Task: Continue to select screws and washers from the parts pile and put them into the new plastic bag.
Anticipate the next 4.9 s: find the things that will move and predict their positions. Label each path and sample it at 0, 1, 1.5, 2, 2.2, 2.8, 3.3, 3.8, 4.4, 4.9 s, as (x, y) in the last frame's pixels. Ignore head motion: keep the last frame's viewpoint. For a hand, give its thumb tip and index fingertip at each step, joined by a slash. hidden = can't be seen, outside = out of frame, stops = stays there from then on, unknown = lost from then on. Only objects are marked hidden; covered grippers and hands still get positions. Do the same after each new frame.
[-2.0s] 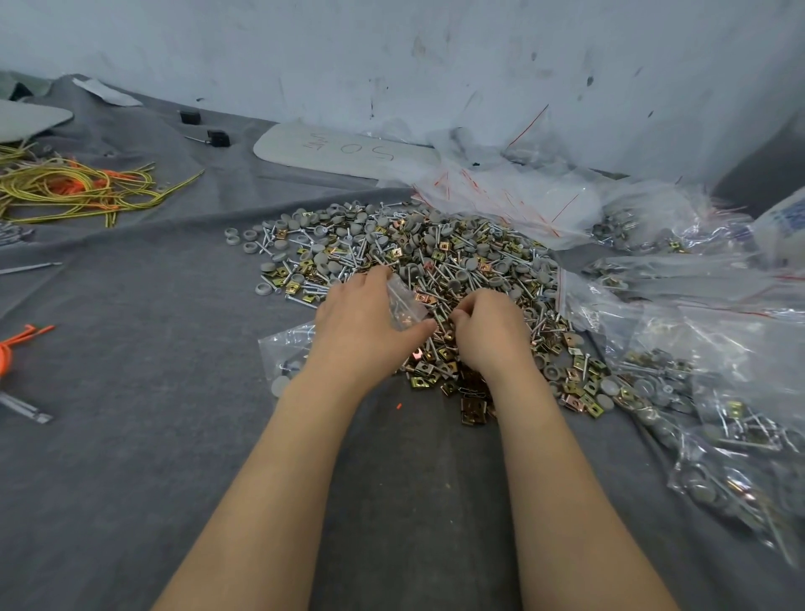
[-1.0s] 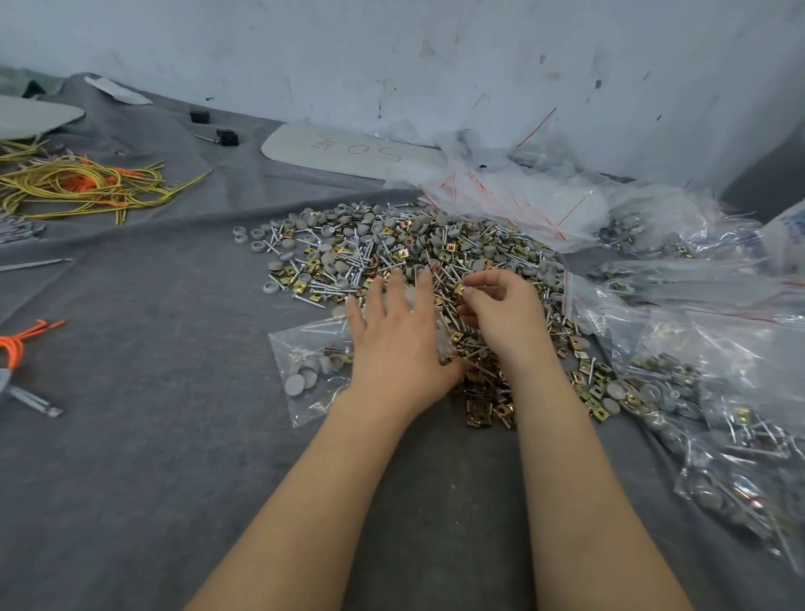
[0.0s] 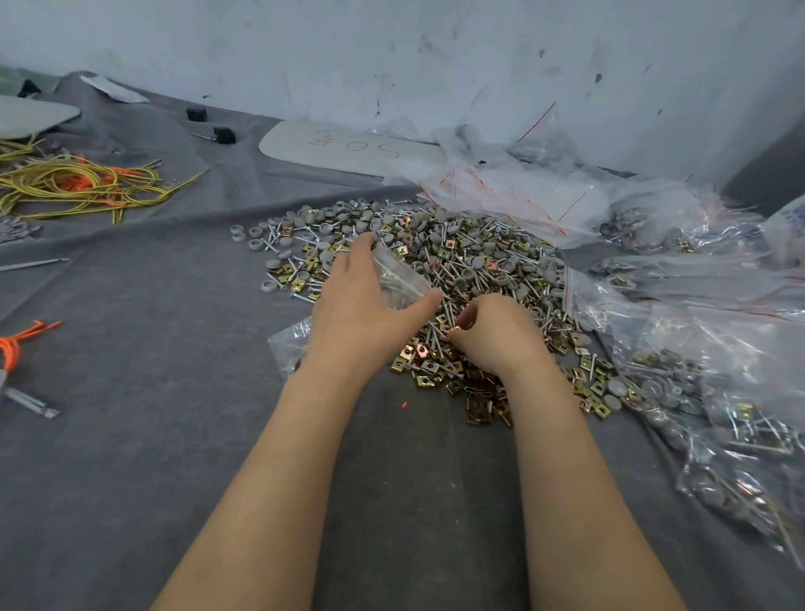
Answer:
clear zip bag of hardware parts: (392, 280) (396, 282) (395, 284) (401, 290) (404, 294) (328, 354) stops
left hand: (442, 290)/(374, 222) (430, 288)/(377, 229) (431, 290)/(375, 233) (434, 299)/(383, 242) (436, 302)/(388, 246) (446, 282)/(449, 276) (454, 276)/(450, 276) (459, 273)/(456, 283) (457, 274)/(451, 284) (452, 274)/(448, 281)
right hand: (449, 330)/(461, 330) (409, 356)/(418, 344) (419, 349)/(423, 341) (448, 278)/(444, 272) (446, 276)/(443, 267) (452, 275)/(446, 268) (454, 285)/(450, 279) (458, 280)/(451, 280) (452, 280)/(445, 284) (451, 281)/(441, 286)

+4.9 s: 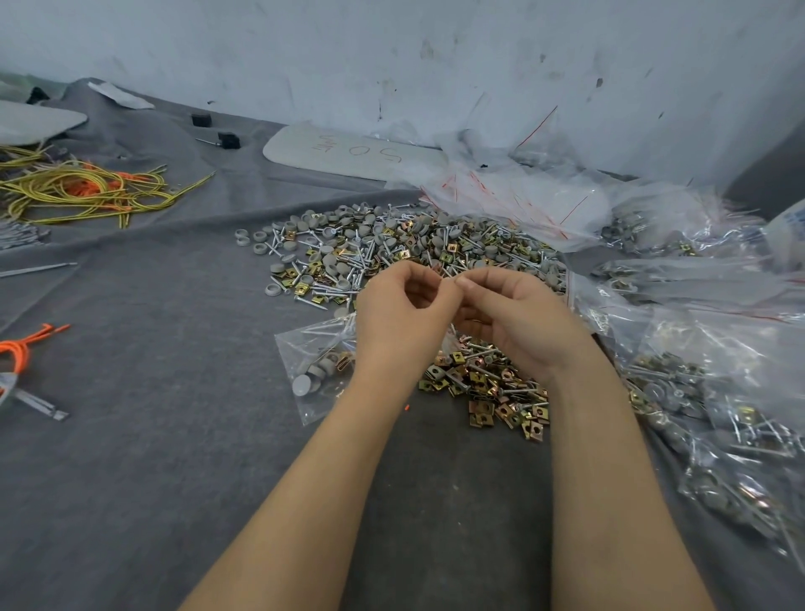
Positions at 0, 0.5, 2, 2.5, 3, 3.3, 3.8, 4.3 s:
clear zip bag of hardware parts: (335, 357) (335, 357) (335, 357) (335, 357) (335, 357) (384, 315) (463, 269) (484, 275)
square brass clip nut: (450, 278) (450, 273) (439, 270) (444, 260) (404, 254) hidden hidden hidden
left hand: (454, 277)/(450, 284) (445, 269)/(449, 274) (434, 265)/(432, 279) (436, 263)/(443, 269) (385, 252)/(401, 238) (329, 248)/(334, 235) (422, 291)/(381, 260) (467, 316)/(466, 305)
right hand: (453, 285)/(443, 290) (449, 281)/(447, 282) (436, 279)/(428, 291) (439, 269)/(430, 275) (432, 272)/(448, 320) (429, 263)/(428, 271) (532, 216)/(527, 215) (558, 228)/(551, 226)

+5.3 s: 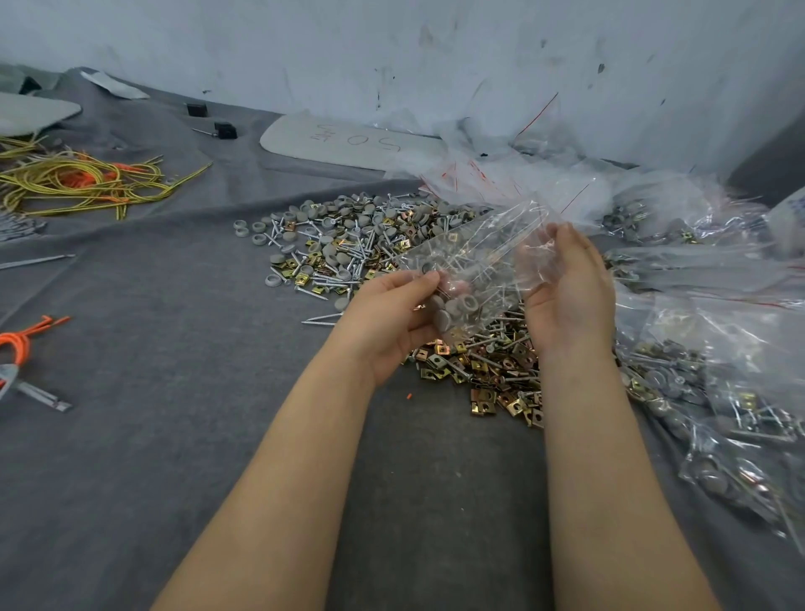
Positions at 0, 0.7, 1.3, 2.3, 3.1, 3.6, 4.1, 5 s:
clear zip bag of hardware parts: (484, 265) (488, 265) (491, 264) (488, 266) (409, 259) (350, 258) (400, 305) (384, 283)
left hand: (439, 279)/(452, 283) (439, 293)/(458, 287) (448, 306)/(452, 296) (464, 305)/(457, 297) (451, 319)/(389, 170) (381, 151)/(327, 136) (428, 327)/(402, 246) (412, 295)/(374, 217)
right hand: (551, 230)/(549, 226) (560, 230)/(557, 230) (560, 232)/(560, 229) (559, 231)/(558, 228) (445, 198)/(405, 251) (408, 335)/(403, 330) (418, 345)/(405, 335) (393, 353)/(411, 332)

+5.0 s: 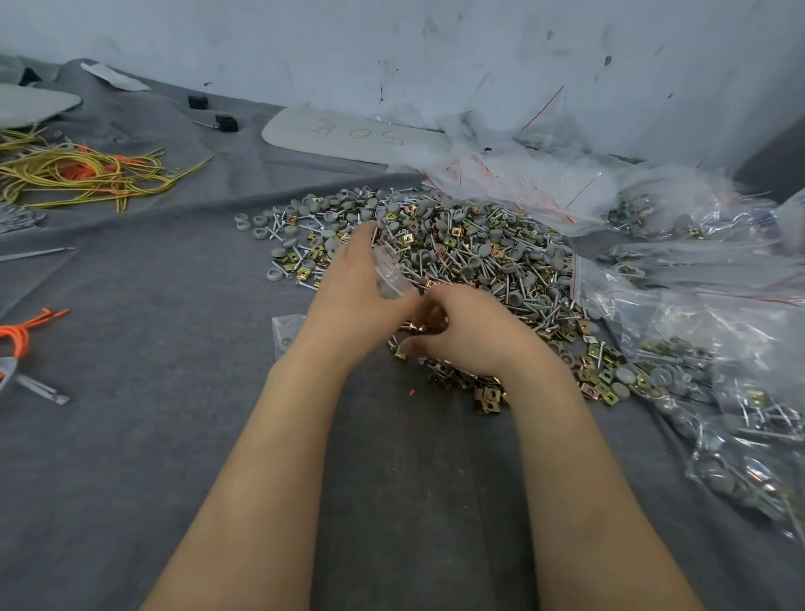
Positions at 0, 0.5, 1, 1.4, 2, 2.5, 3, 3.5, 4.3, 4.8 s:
clear zip bag of hardware parts: (387, 277) (398, 288) (383, 269) (381, 267) (404, 283) (410, 291) (406, 292) (377, 307) (382, 261) (383, 266)
left hand: (415, 290)/(377, 210) (422, 304)/(391, 221) (416, 275)/(373, 210) (415, 273)/(367, 206) (457, 306)/(400, 214) (453, 320)/(409, 221) (467, 313)/(421, 232) (431, 244)/(356, 172) (414, 267)/(373, 199) (412, 269)/(361, 199)
right hand: (395, 348)/(414, 327) (437, 263)/(446, 259) (406, 339)/(408, 328) (416, 330)/(422, 320) (447, 261)/(445, 269) (425, 238)/(413, 257) (434, 227)/(425, 315) (454, 217)/(424, 238) (404, 316)/(420, 317) (395, 325)/(416, 315)

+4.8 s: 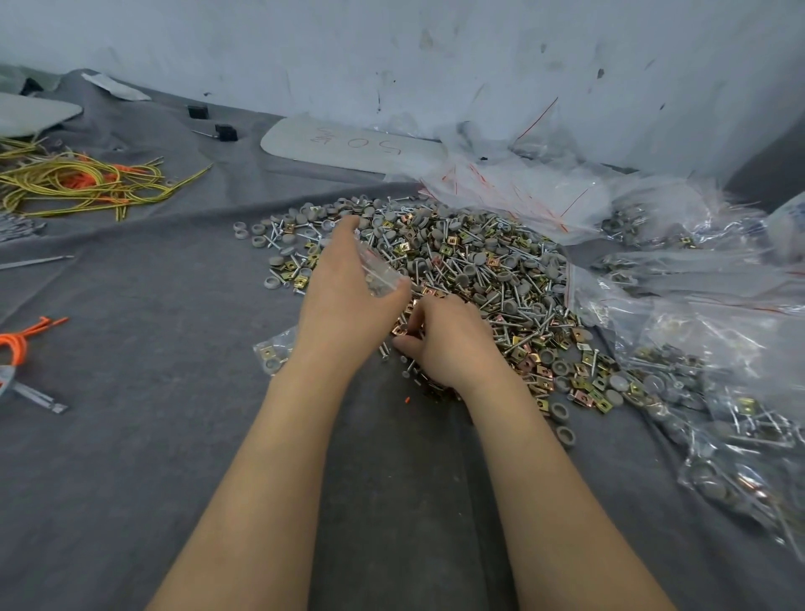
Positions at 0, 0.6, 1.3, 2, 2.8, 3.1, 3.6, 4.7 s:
clear zip bag of hardware parts: (379, 275) (366, 269) (370, 270) (398, 290) (377, 275) (395, 287) (381, 278) (396, 288)
left hand: (407, 277)/(358, 208) (396, 266)/(335, 204) (402, 269)/(340, 199) (419, 291)/(374, 208) (404, 279)/(339, 199) (416, 289)/(362, 206) (405, 282)/(346, 203) (417, 295)/(368, 209)
right hand: (391, 333)/(412, 322) (395, 322)/(403, 329) (398, 306)/(411, 315) (409, 276)/(409, 286) (423, 311)/(430, 309) (411, 266)/(405, 262) (408, 361)/(411, 353) (433, 232)/(414, 257)

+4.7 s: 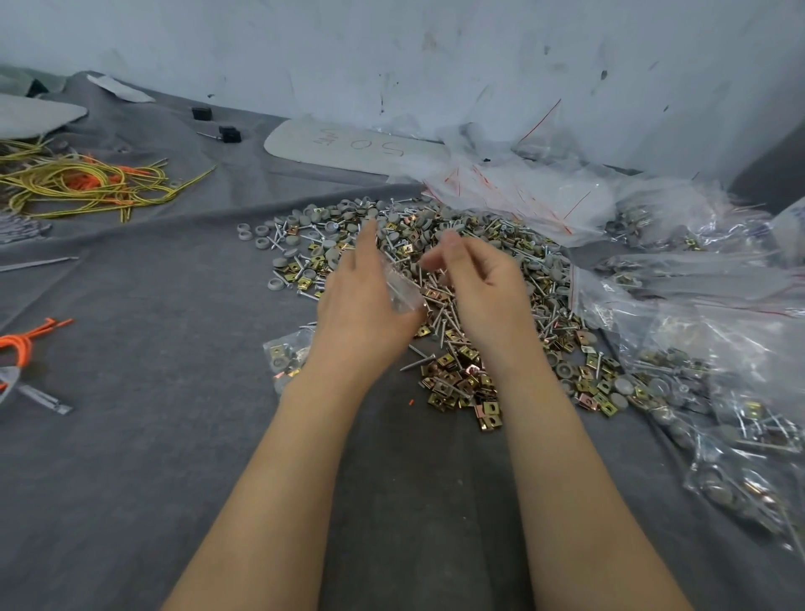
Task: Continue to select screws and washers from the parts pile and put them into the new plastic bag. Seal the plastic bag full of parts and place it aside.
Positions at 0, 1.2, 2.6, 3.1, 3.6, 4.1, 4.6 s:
clear zip bag of hardware parts: (400, 290) (391, 285) (469, 250) (479, 263) (481, 260) (583, 239) (658, 251)
left hand: (421, 297)/(372, 211) (412, 290)/(359, 210) (439, 176)/(442, 186) (486, 186)/(488, 198) (463, 176)/(467, 192) (634, 121)/(631, 134) (722, 230)/(712, 269)
right hand: (437, 234)/(418, 259) (400, 374)/(414, 364) (530, 165)/(525, 150) (494, 193)/(497, 193) (517, 205)/(519, 212) (602, 186)/(612, 186) (735, 235)/outside

